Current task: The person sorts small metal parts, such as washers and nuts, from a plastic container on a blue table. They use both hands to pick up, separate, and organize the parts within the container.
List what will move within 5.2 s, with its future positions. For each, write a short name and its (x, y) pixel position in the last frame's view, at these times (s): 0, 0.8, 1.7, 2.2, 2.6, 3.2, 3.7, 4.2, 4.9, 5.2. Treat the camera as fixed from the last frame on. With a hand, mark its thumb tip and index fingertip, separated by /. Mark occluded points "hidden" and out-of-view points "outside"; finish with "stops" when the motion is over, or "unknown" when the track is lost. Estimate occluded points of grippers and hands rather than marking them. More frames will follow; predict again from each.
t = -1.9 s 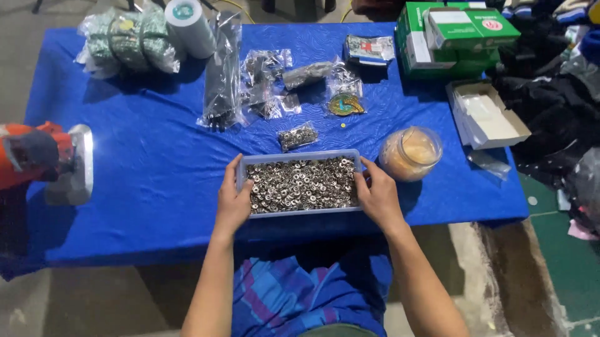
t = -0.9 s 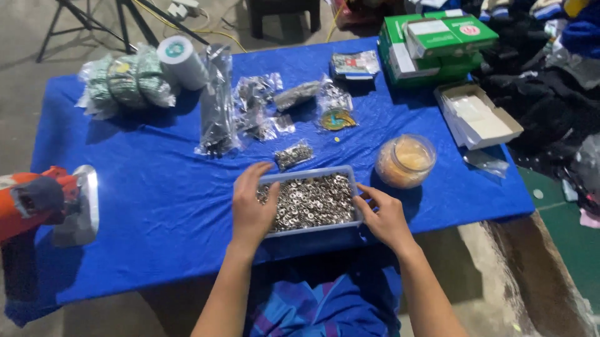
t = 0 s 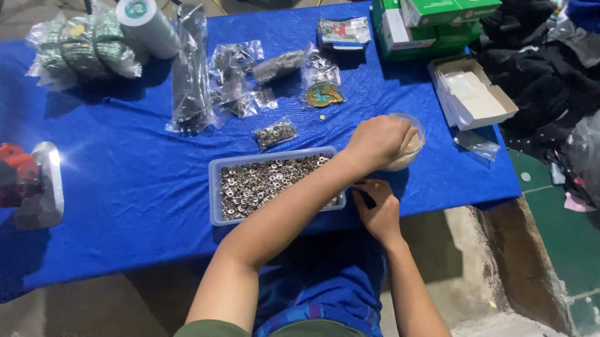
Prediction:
small yellowish clear plastic bag: hidden (406, 133) (277, 178) (282, 182) (277, 180) (273, 175) (275, 183) (273, 178) (278, 179) (287, 172)
small empty clear plastic bag: hidden hidden hidden hidden (336, 253) (352, 166) stops
left hand: (413, 130)/(399, 134) (412, 124)/(416, 121) (271, 168)/(275, 167) (274, 174)/(276, 171) (270, 172)/(273, 166) (260, 178)/(274, 174) (265, 185)/(268, 180) (267, 189)/(270, 178) (269, 189)/(269, 175) (274, 171)/(274, 167)
right hand: (353, 190)/(354, 189) (355, 189)/(355, 187) (370, 206)/(367, 217) (348, 237)/(350, 225) (339, 270)/(340, 264) (336, 182)/(351, 164) (347, 177)/(351, 167) (349, 184)/(350, 175) (288, 176)/(290, 164) (303, 172)/(321, 171)

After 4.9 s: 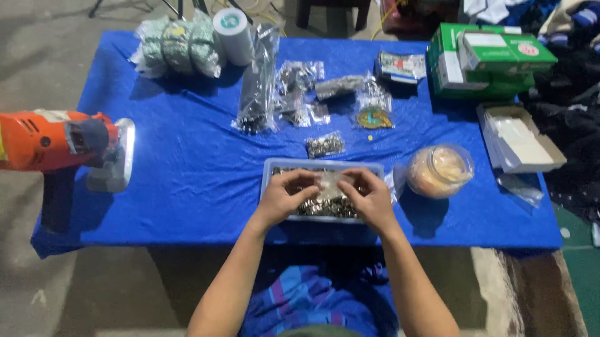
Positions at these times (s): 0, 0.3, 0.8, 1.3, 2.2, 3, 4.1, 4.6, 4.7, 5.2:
small yellowish clear plastic bag: (328, 184) (338, 179) (335, 189) (336, 179) (334, 181) (332, 189) (335, 200) (330, 187) (333, 190) (336, 188)
left hand: (321, 191)/(323, 178) (328, 176)/(328, 172) (336, 191)/(335, 188) (334, 186)/(332, 185) (330, 188)/(323, 192) (332, 190)/(322, 196) (339, 192)/(332, 192) (338, 187)/(337, 170) (350, 205)/(347, 169) (346, 204)/(347, 170)
right hand: (337, 184)/(340, 173) (351, 182)/(369, 185) (328, 200)/(335, 185) (334, 188)/(330, 182) (340, 182)/(337, 178) (333, 188)/(336, 182) (339, 188)/(336, 186) (343, 189)/(340, 176) (345, 186)/(345, 175) (345, 186)/(345, 181)

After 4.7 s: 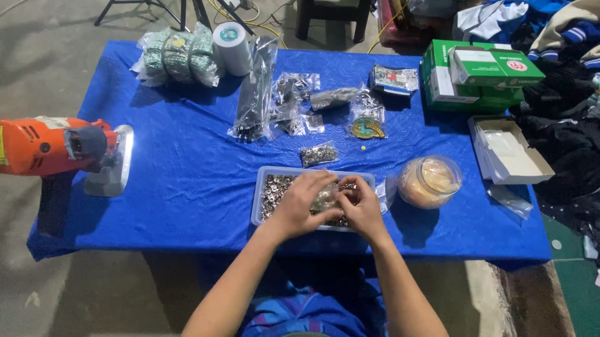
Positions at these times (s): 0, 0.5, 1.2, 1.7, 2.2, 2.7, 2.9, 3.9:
small yellowish clear plastic bag: (325, 198) (328, 196) (320, 200) (306, 191) (268, 181) (308, 189) (312, 190) (310, 194)
left hand: (341, 213)/(339, 178) (338, 212)/(339, 179) (333, 206)/(335, 182) (321, 194)/(324, 184) (278, 175)/(284, 169) (322, 191)/(323, 175) (322, 195)/(323, 180) (322, 201)/(322, 185)
right hand: (338, 195)/(338, 183) (337, 194)/(337, 189) (330, 194)/(326, 188) (341, 185)/(342, 185) (369, 193)/(368, 176) (345, 192)/(338, 184) (321, 202)/(321, 192) (326, 193)/(324, 191)

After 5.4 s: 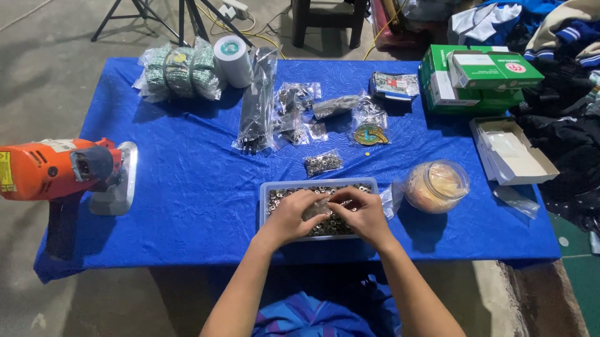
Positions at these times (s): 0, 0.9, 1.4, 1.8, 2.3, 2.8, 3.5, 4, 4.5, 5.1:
clear plastic tray of metal washers: (320, 210) (320, 210) (320, 210) (320, 210) (320, 210) (320, 210) (323, 210) (323, 210) (297, 216) (318, 217)
small yellowish clear plastic bag: (317, 208) (316, 208) (313, 212) (308, 213) (310, 215) (301, 209) (306, 213) (268, 207) (230, 211) (261, 213)
left hand: (329, 217)/(328, 197) (331, 215)/(329, 198) (326, 221)/(325, 201) (324, 223)/(323, 198) (325, 226)/(324, 202) (317, 209)/(320, 200) (323, 217)/(323, 200) (276, 197)/(280, 192) (235, 195)/(241, 194) (272, 200)/(277, 201)
right hand: (328, 206)/(328, 198) (339, 215)/(333, 211) (341, 209)/(337, 206) (345, 208)/(340, 201) (325, 214)/(324, 209) (362, 206)/(358, 200) (379, 236)/(378, 232) (390, 214)/(389, 207) (358, 222)/(353, 222) (379, 223)/(376, 220)

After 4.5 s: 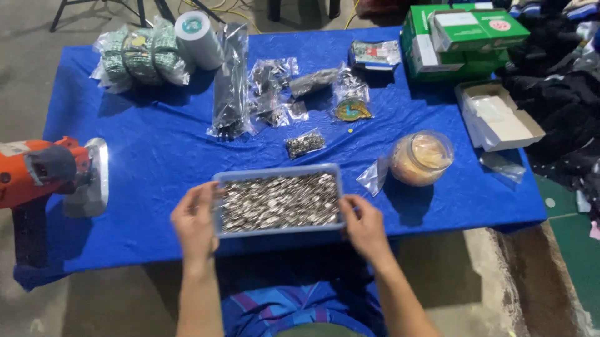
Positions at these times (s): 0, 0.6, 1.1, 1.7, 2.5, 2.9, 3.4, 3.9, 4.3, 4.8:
clear plastic tray of metal washers: (278, 200) (300, 200) (303, 192) stops
small yellowish clear plastic bag: (206, 201) (239, 201) (244, 188) (298, 172) (294, 186) (294, 188) (303, 190) (296, 182) (292, 181) (286, 182)
left hand: (210, 185)/(216, 183) (249, 186)/(255, 186) (258, 175)/(263, 176) (313, 175)/(311, 154) (308, 188)/(302, 177) (308, 189)/(303, 176) (313, 200)/(315, 181) (313, 180)/(313, 172) (304, 180)/(303, 175) (292, 193)/(297, 174)
right hand: (342, 201)/(337, 201) (364, 200)/(362, 197) (364, 192)/(363, 191) (317, 163)/(317, 158) (317, 182)/(318, 177) (318, 185)/(313, 180) (315, 191)/(313, 186) (324, 179)/(321, 173) (318, 187)/(317, 180) (322, 185)/(318, 180)

